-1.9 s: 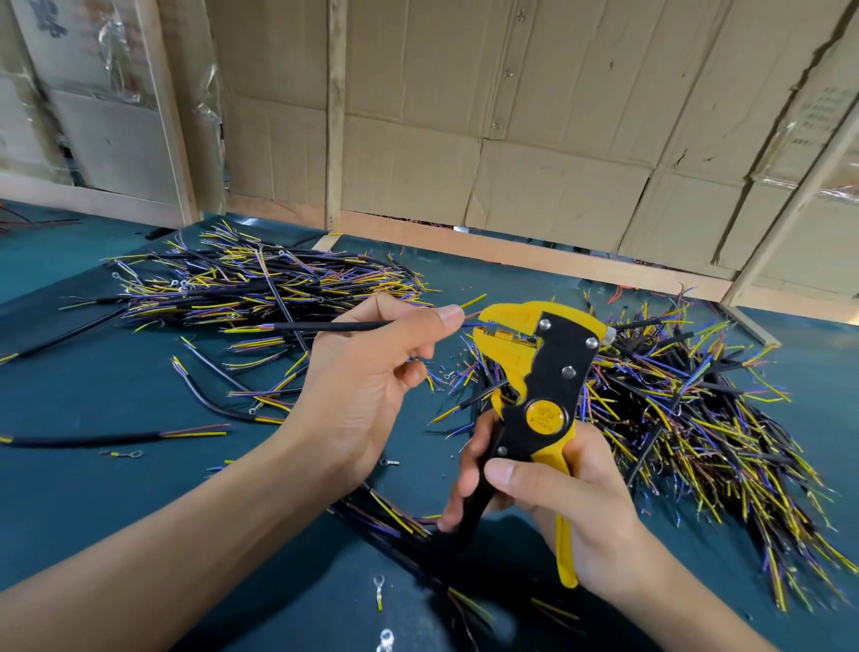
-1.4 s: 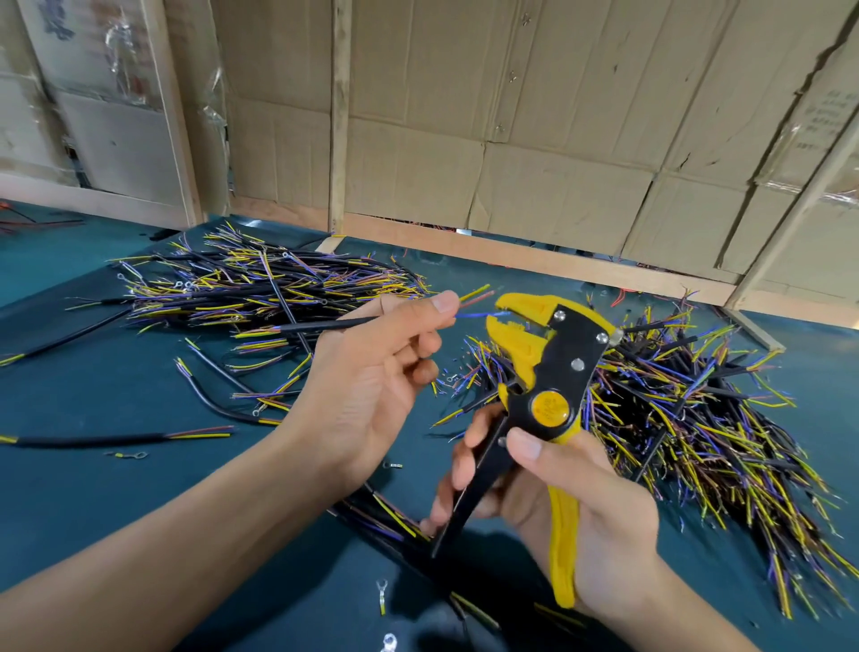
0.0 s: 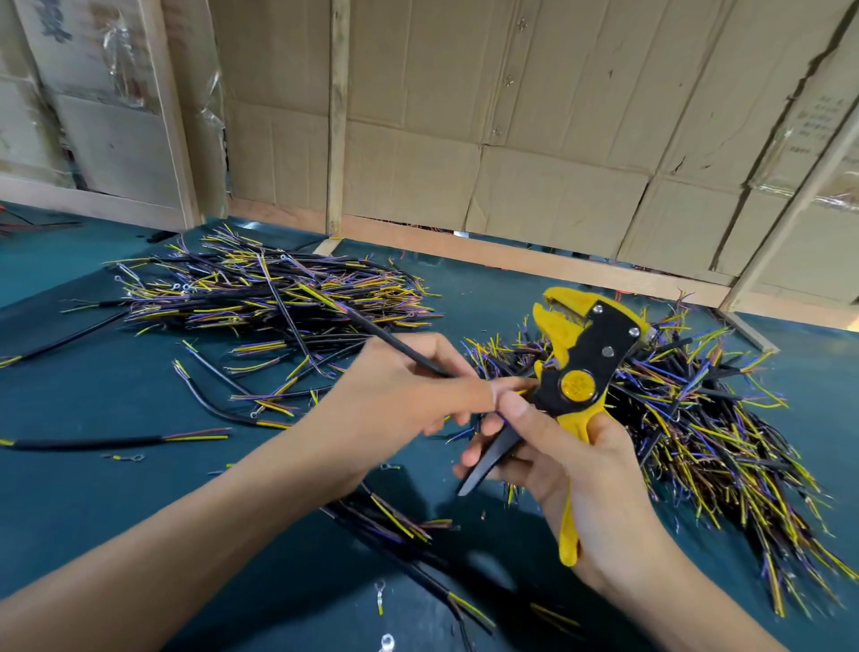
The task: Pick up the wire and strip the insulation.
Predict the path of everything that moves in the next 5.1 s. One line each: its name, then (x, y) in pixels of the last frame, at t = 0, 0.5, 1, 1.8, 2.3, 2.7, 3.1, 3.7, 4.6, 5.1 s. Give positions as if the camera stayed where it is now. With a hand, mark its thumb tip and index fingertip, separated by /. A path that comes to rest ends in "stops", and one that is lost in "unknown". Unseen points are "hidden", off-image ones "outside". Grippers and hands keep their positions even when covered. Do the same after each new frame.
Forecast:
yellow and black wire stripper: (577, 384) (723, 348) (761, 346) (612, 366) (574, 388) (572, 393) (553, 407) (552, 417) (546, 400) (575, 398)
black three-core wire: hidden (342, 506) (396, 374) (427, 366) (402, 360) (399, 356) (375, 358) (372, 363) (377, 334) (391, 345)
left hand: (498, 394)/(475, 396) (401, 532)/(429, 474) (461, 383)/(456, 389) (499, 382)/(500, 349) (450, 303)/(419, 259) (456, 331)/(421, 269) (422, 348)/(427, 289) (421, 350)/(425, 296) (407, 331)/(431, 322) (425, 338)/(441, 329)
right hand: (501, 400)/(485, 403) (634, 338)/(637, 344) (660, 334)/(666, 327) (519, 407)/(529, 379) (507, 434)/(494, 405) (507, 439)/(487, 414) (498, 457)/(479, 430) (498, 462)/(494, 469) (502, 453)/(472, 443) (519, 451)/(537, 473)

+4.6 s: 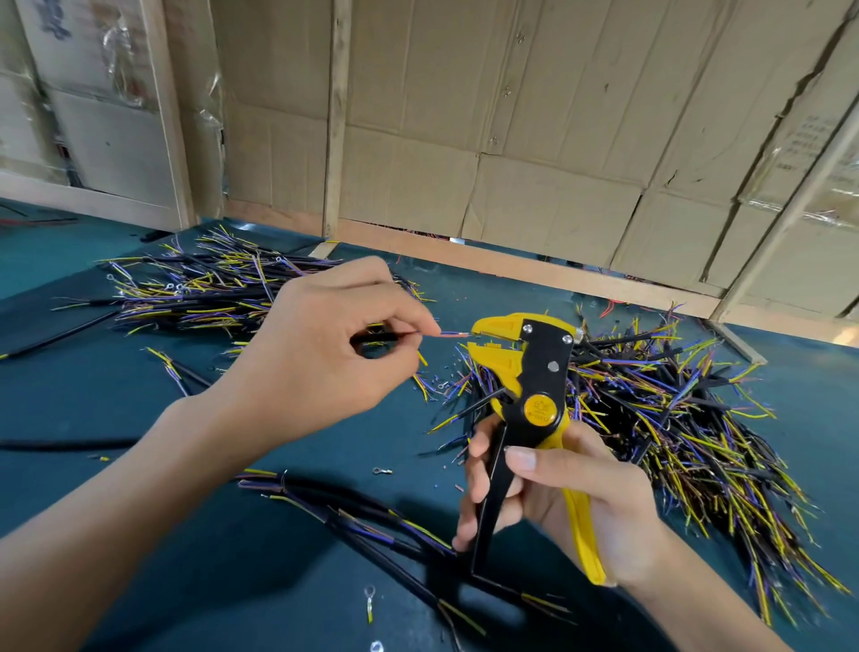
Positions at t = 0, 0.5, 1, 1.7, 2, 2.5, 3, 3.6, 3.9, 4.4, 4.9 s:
yellow and black wire stripper: (540, 407) (568, 405) (562, 404) (636, 377) (661, 369) (648, 371) (640, 366) (624, 373) (585, 386) (587, 387) (593, 385)
black three-core wire: (373, 339) (387, 349) (370, 334) (484, 348) hidden hidden hidden hidden hidden hidden hidden
black three-core wire: (349, 495) (349, 495) (349, 495) (349, 495) (349, 495) (411, 406) (412, 394) (415, 425) (422, 423) (431, 416) (428, 410)
left hand: (403, 336)/(427, 328) (420, 343)/(436, 335) (419, 322)/(432, 314) (508, 348)/(515, 344) (442, 493)/(464, 456) (439, 420)/(443, 426) (482, 394)/(484, 415) (500, 388)/(497, 401) (494, 378)/(493, 393) (512, 390)/(504, 373) (475, 346)/(481, 356)
right hand: (495, 459)/(466, 449) (513, 457)/(530, 479) (529, 462)/(490, 450) (552, 418)/(536, 398) (580, 391)/(565, 380) (576, 388)/(559, 379) (537, 393)/(538, 372) (520, 396)/(541, 382) (489, 425)/(509, 408) (495, 431)/(500, 409) (506, 415)/(506, 398)

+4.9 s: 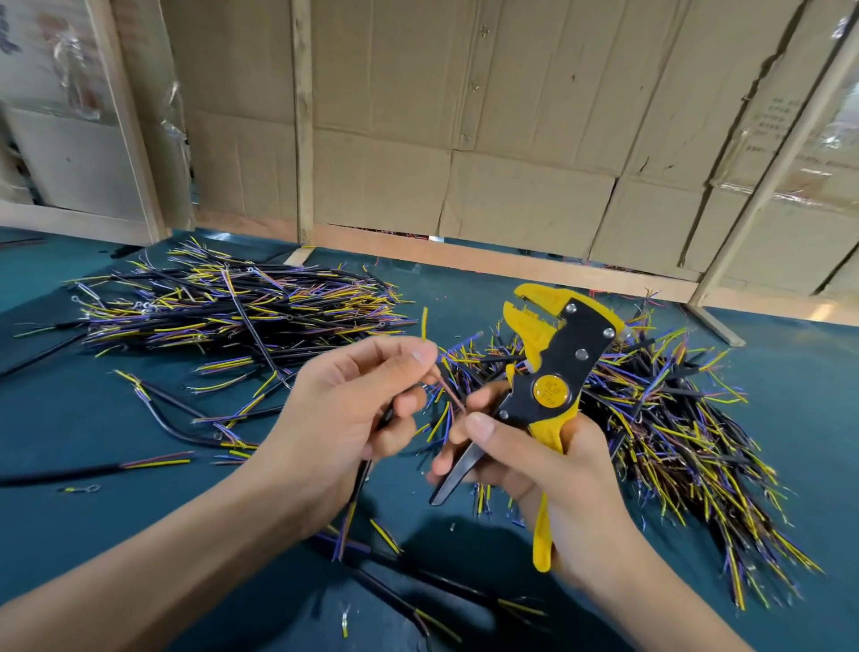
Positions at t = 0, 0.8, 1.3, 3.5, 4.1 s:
yellow and black wire stripper: (549, 390) (490, 435) (524, 423) (635, 379) (597, 378)
black three-core wire: (376, 430) (351, 427) (379, 378) hidden hidden
black three-core wire: (352, 503) (352, 503) (352, 503) (352, 503) (385, 421)
left hand: (429, 358)/(438, 367) (383, 325)/(391, 323) (407, 336)/(409, 335) (352, 510)/(381, 466) (420, 384)/(423, 381)
right hand: (463, 426)/(465, 408) (413, 485)/(412, 469) (448, 462)/(476, 506) (580, 365)/(557, 365) (524, 386)/(508, 384)

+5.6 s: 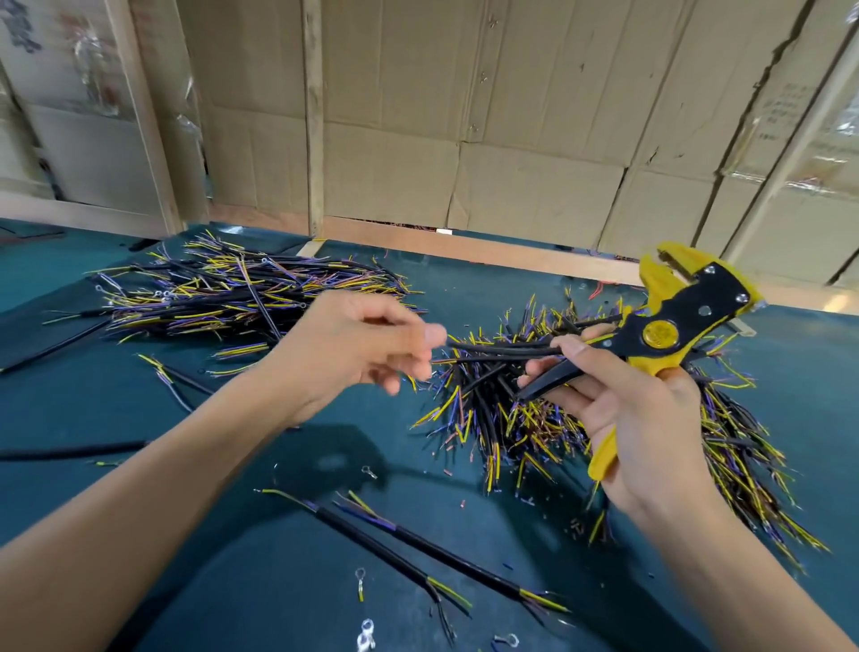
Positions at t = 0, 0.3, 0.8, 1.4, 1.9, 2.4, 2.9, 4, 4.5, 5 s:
yellow and black wire stripper: (659, 335) (598, 352) (575, 362) (602, 357) (599, 353) (632, 341) (633, 341) (541, 400) (530, 390) (519, 390)
black three-core wire: (490, 350) (462, 326) (467, 436) (514, 423) (507, 432) (496, 465) (424, 440) (352, 368) (352, 362) (403, 322)
left hand: (438, 346)/(428, 354) (414, 271)/(419, 273) (489, 348)/(489, 355) (481, 363)/(466, 335) (497, 366)/(502, 380) (502, 388)/(494, 402) (489, 360)/(488, 379) (424, 360)/(413, 374) (421, 351)/(409, 364) (403, 323)/(400, 320)
right hand: (564, 349)/(573, 347) (519, 369)/(519, 366) (480, 403)/(500, 389) (489, 397)/(517, 368) (510, 380)/(513, 367) (518, 374)/(549, 347) (537, 364)/(548, 354) (498, 447)/(487, 453) (483, 447)/(499, 473) (475, 431)/(449, 446)

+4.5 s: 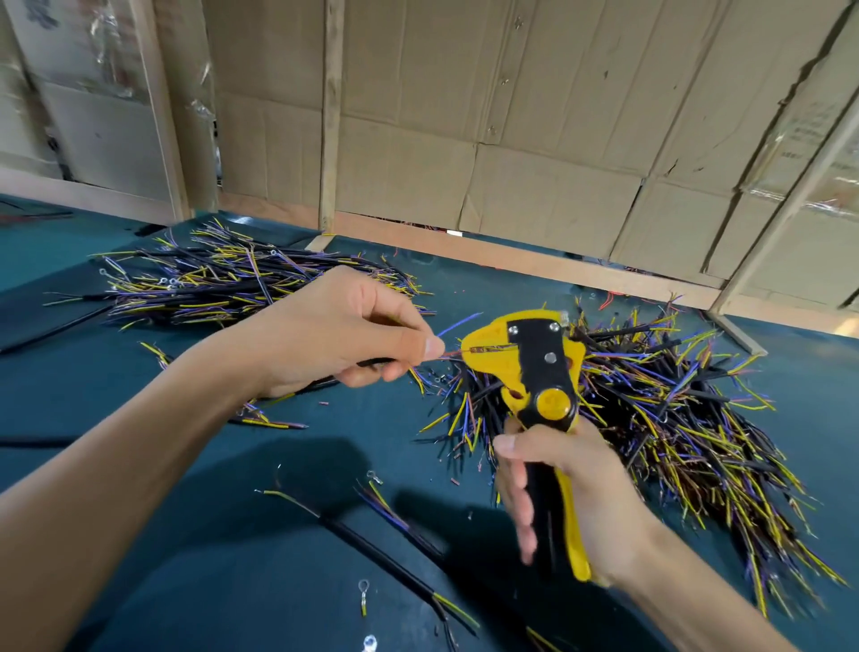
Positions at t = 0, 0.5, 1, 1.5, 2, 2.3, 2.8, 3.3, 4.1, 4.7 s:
yellow and black wire stripper: (552, 402) (539, 401) (539, 402) (544, 401) (553, 403) (568, 386) (724, 383) (709, 370) (607, 385) (607, 383)
black three-core wire: (365, 363) (419, 323) (422, 322) (425, 317) (445, 330) (427, 306) (563, 352) hidden hidden hidden
black three-core wire: (459, 571) (459, 571) (459, 571) (459, 571) (459, 571) (459, 571) (459, 571) (479, 315) (412, 320) (417, 359)
left hand: (437, 354)/(424, 368) (419, 325)/(414, 321) (412, 317)/(408, 315) (413, 316)/(417, 309) (427, 327)/(431, 318) (411, 304)/(413, 294) (507, 409)/(549, 349) (455, 336)/(455, 345) (442, 348)/(464, 335) (479, 416)/(495, 409)
right hand: (501, 460)/(514, 488) (491, 442)/(462, 456) (488, 448)/(450, 450) (491, 452)/(454, 447) (499, 453)/(506, 474) (528, 399)/(476, 419) (620, 370)/(637, 362) (623, 368)/(626, 360) (515, 399)/(522, 387) (519, 406)/(533, 390)

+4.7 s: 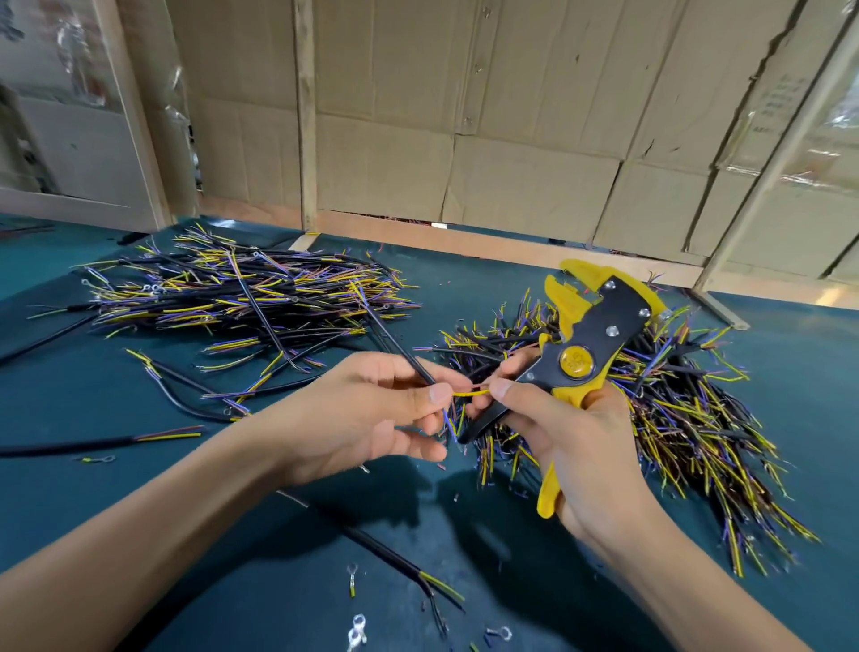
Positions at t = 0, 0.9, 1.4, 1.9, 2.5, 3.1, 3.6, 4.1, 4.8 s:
yellow and black wire stripper: (576, 360) (523, 389) (513, 404) (504, 401) (508, 405) (525, 385) hidden hidden (535, 375)
black three-core wire: (400, 350) (374, 314) (372, 307) (336, 297) (337, 321) (331, 300) (500, 396) hidden hidden
black three-core wire: (369, 542) (369, 542) (369, 542) (369, 542) (369, 542) (369, 542) (369, 542) (378, 451) (391, 324)
left hand: (456, 399)/(473, 393) (413, 358)/(419, 366) (414, 350)/(414, 360) (386, 306)/(398, 308) (409, 319)/(420, 312) (396, 302)/(399, 316) unknown
right hand: (495, 387)/(506, 371) (469, 434)/(458, 429) (465, 445)/(459, 451) (453, 436)/(436, 436) (450, 432)/(441, 431) (470, 401)/(448, 419) unknown

